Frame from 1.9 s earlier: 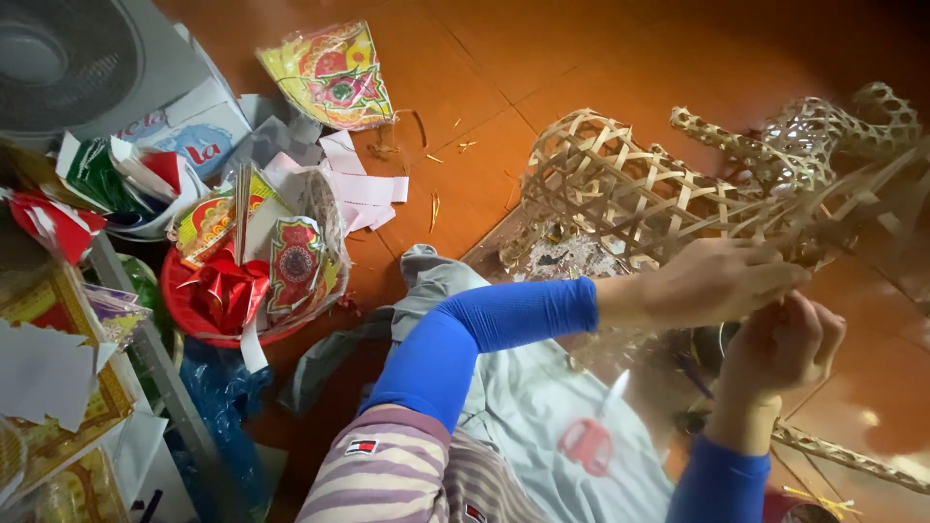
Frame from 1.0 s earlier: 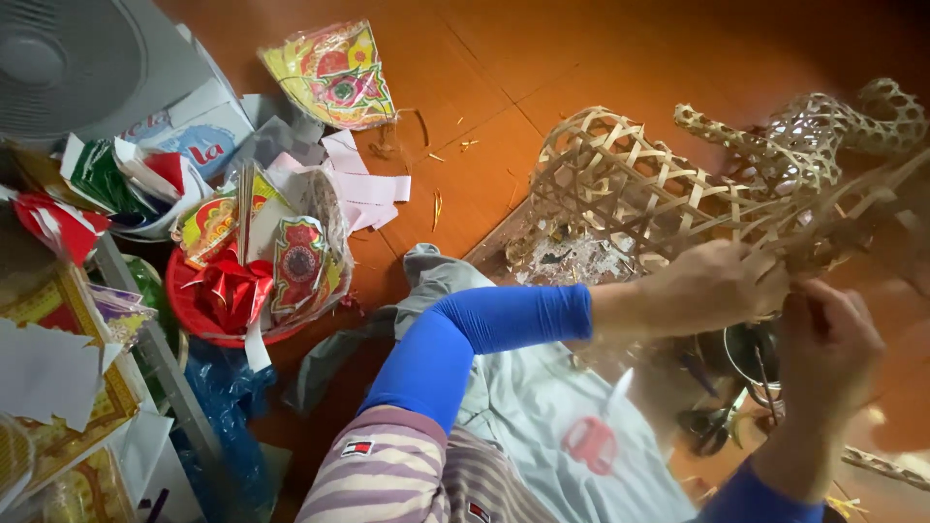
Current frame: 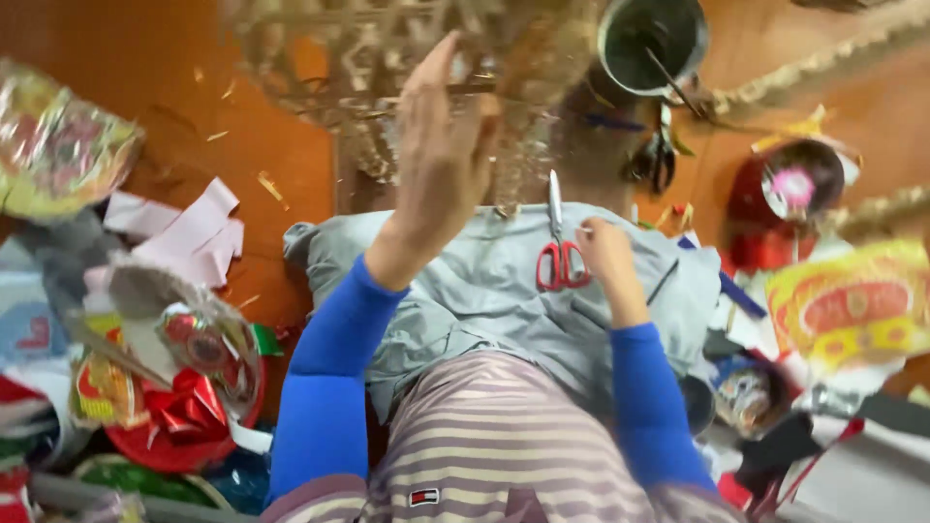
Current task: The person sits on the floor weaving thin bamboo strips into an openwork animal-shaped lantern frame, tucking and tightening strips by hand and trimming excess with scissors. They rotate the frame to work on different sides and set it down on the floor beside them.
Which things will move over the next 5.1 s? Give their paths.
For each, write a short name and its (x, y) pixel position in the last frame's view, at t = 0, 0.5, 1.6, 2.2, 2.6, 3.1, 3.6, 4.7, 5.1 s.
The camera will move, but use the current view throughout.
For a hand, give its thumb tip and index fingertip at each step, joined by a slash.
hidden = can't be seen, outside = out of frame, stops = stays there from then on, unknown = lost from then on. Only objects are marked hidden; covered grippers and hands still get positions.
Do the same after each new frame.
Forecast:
large woven bamboo animal frame: (436, 44) outside outside outside outside (483, 3) (483, 3) (483, 3) (496, 5)
red-handled scissors: (559, 244) (610, 217) (676, 169) (553, 165) (560, 83) (575, 235) (560, 243) stops
thin orange tying strip: hidden (524, 68) (512, 106) (468, 200) (449, 242) (431, 282) (477, 276) (527, 204) (555, 141)
left hand: (500, 114)/(490, 97) (510, 134)/(530, 117) (511, 145)/(521, 128) (500, 145)/(507, 129) (509, 151)/(484, 70) (448, 204)/(466, 218) (505, 228)/(507, 238) (520, 193)/(516, 188) (524, 93)/(514, 61)
right hand: (577, 230)/(583, 226) (589, 236)/(591, 220) (612, 184)/(657, 152) (549, 229)/(509, 146) (556, 75)/(515, 97) (564, 241)/(569, 238) (532, 213)/(509, 200) (535, 210)/(542, 204) (577, 162)/(581, 164)

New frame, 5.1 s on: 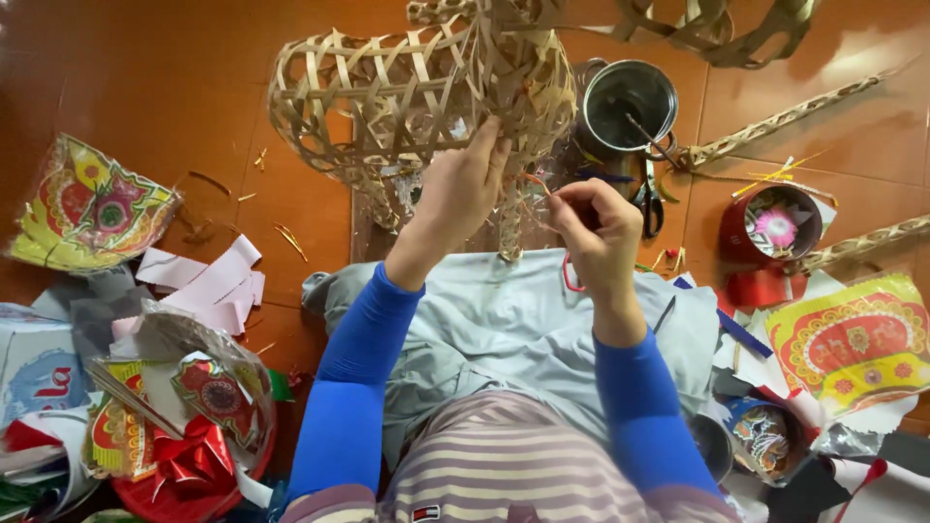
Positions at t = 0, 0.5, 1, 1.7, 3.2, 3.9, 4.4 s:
large woven bamboo animal frame: (480, 80) (484, 76) (499, 70) (481, 67) (461, 71) (441, 68) (465, 71)
thin orange tying strip: (535, 182) (538, 157) (519, 137) (531, 151) (550, 140) (532, 114) (560, 124)
left hand: (506, 145)/(497, 121) (510, 140)/(516, 132) (499, 150)/(502, 130) (502, 156)/(504, 137) (542, 153)/(537, 140) (515, 165)/(527, 148) (542, 163)/(542, 148)
right hand: (554, 197)/(558, 199) (546, 168)/(551, 167) (535, 149)/(552, 135) (534, 144)/(530, 149) (540, 156)/(541, 158) (543, 136)/(544, 128) (583, 121)/(579, 127)

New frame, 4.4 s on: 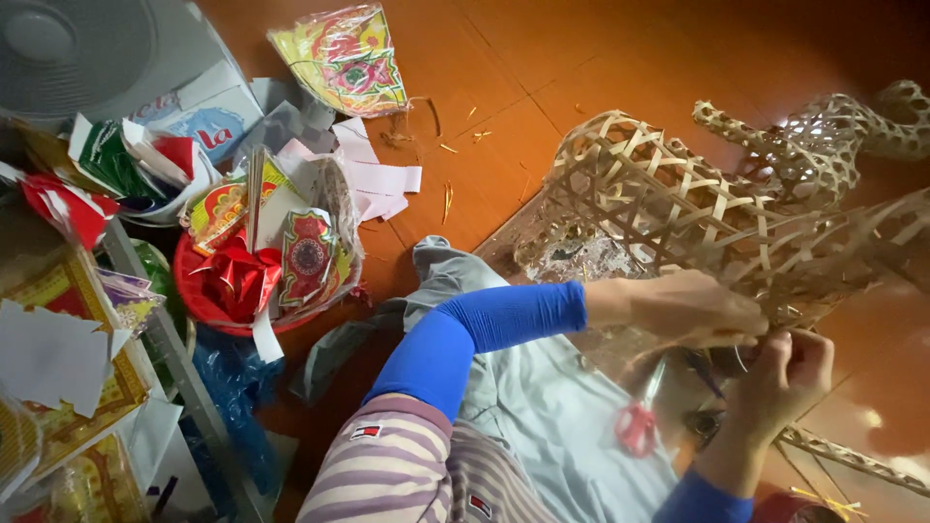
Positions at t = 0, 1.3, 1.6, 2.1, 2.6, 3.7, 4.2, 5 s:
red-handled scissors: (641, 414) (641, 414) (641, 414) (641, 414) (641, 414) (639, 408) (680, 402) (682, 431)
thin orange tying strip: (770, 331) (819, 350) (839, 366) hidden hidden (697, 299) (699, 301) (609, 315)
left hand: (743, 344)/(748, 334) (744, 332)/(769, 323) (747, 336)/(778, 322) (762, 326)/(811, 322) (740, 330)/(743, 317) (683, 308)/(678, 300) (685, 310)/(677, 304) (644, 309)/(647, 315)
right hand: (780, 344)/(774, 345) (760, 348)/(774, 348) (762, 337)/(771, 335) (754, 323)/(757, 340) (760, 328)/(760, 325) (618, 427)/(645, 417) (647, 433)/(640, 413) (650, 432)/(645, 423)

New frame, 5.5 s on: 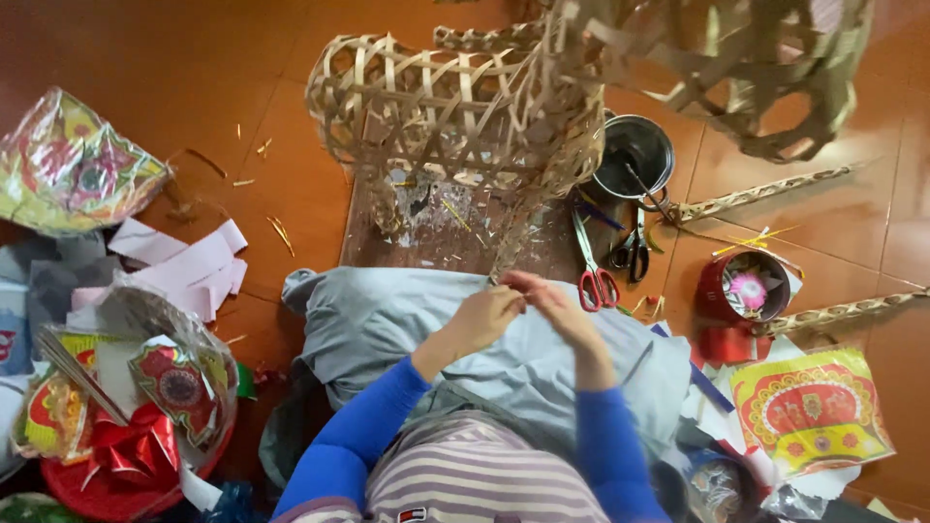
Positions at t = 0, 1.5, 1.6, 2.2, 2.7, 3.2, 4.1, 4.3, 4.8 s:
large woven bamboo animal frame: (538, 102) (533, 133) (532, 136) (559, 99) (550, 100) (582, 142) (576, 132) (552, 123) (545, 159)
left hand: (520, 309)/(520, 309) (460, 211)/(444, 178) (463, 209)/(453, 176) (490, 207)/(471, 118) (492, 182)/(468, 108) (484, 186)/(482, 114) (500, 198)/(499, 126) (485, 199)/(479, 125) (467, 218)/(463, 182)
right hand: (527, 291)/(510, 276) (542, 216)/(549, 191) (537, 219)/(540, 207) (638, 169)/(650, 136) (681, 129)/outside (766, 116)/outside (714, 84)/outside (668, 166)/(713, 81) (538, 240)/(546, 203)

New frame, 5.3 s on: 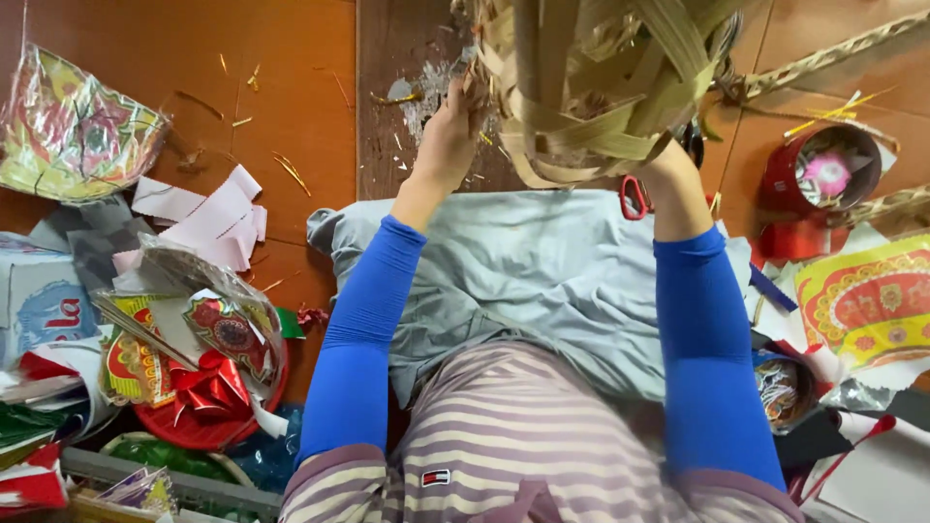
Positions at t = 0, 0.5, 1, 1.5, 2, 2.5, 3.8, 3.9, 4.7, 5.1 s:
large woven bamboo animal frame: (574, 80) (549, 78) (498, 61) (492, 65) (483, 67) outside outside outside outside outside
thin orange tying strip: hidden hidden hidden hidden hidden (495, 129) (517, 105) (515, 102) (480, 79) (481, 84)
left hand: (485, 107)/(470, 83) (459, 110)/(460, 70) (542, 130)/(562, 88) (542, 118)/(556, 59) (515, 128)/(540, 93) (499, 141)/(489, 121) (476, 87)/(453, 82) (466, 85)/(443, 91) (454, 86)/(458, 91) (454, 100)/(457, 53)
right hand: (607, 120)/(595, 106) (597, 118)/(603, 76) (560, 138)/(568, 96) (555, 128)/(567, 88) (550, 129)/(568, 91) (494, 145)/(496, 116) (538, 121)/(541, 124) (535, 116)/(539, 119) (489, 94)/(500, 68) (489, 98)/(506, 53)

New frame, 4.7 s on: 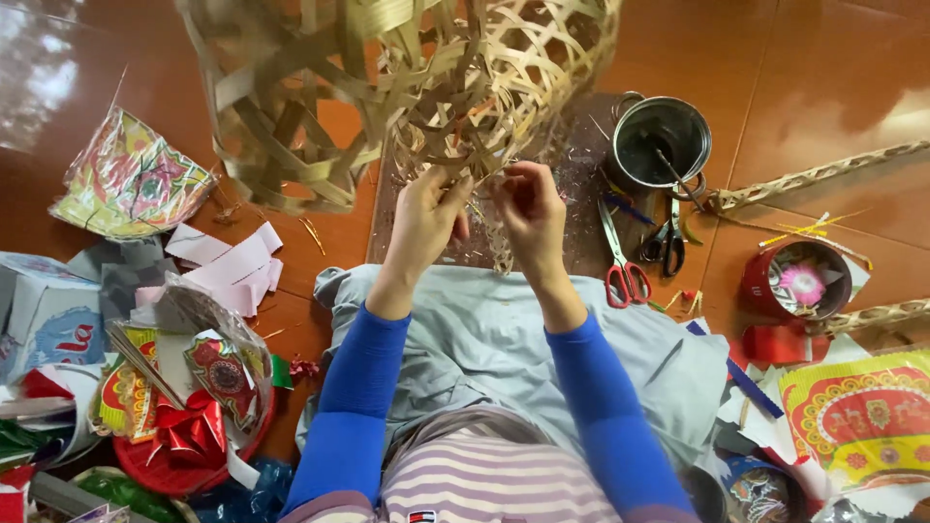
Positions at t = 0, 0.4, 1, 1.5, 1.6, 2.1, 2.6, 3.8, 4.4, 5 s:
large woven bamboo animal frame: (450, 94) (453, 91) (463, 91) (462, 82) (467, 89) (470, 94) (461, 100) (468, 100) stops
thin orange tying strip: (491, 177) (491, 182) (483, 193) (479, 181) (479, 186) (483, 195) (494, 215) (486, 203) (485, 195) (478, 191)
left hand: (469, 181)/(472, 184) (468, 191)/(474, 157) (472, 205)/(477, 170) (470, 186)/(469, 164) (470, 186)/(466, 152) (472, 191)/(481, 181) (472, 189)/(472, 164) (478, 191)/(479, 176) (476, 189)/(476, 191) (477, 200)/(482, 197)
right hand: (498, 190)/(508, 171) (497, 193)/(513, 161) (488, 207)/(485, 208) (486, 191)/(480, 191) (485, 194)/(477, 192) (489, 204)/(485, 209) (509, 228)/(517, 218) (492, 210)/(480, 188) (485, 203)/(480, 190) (484, 205)/(488, 189)

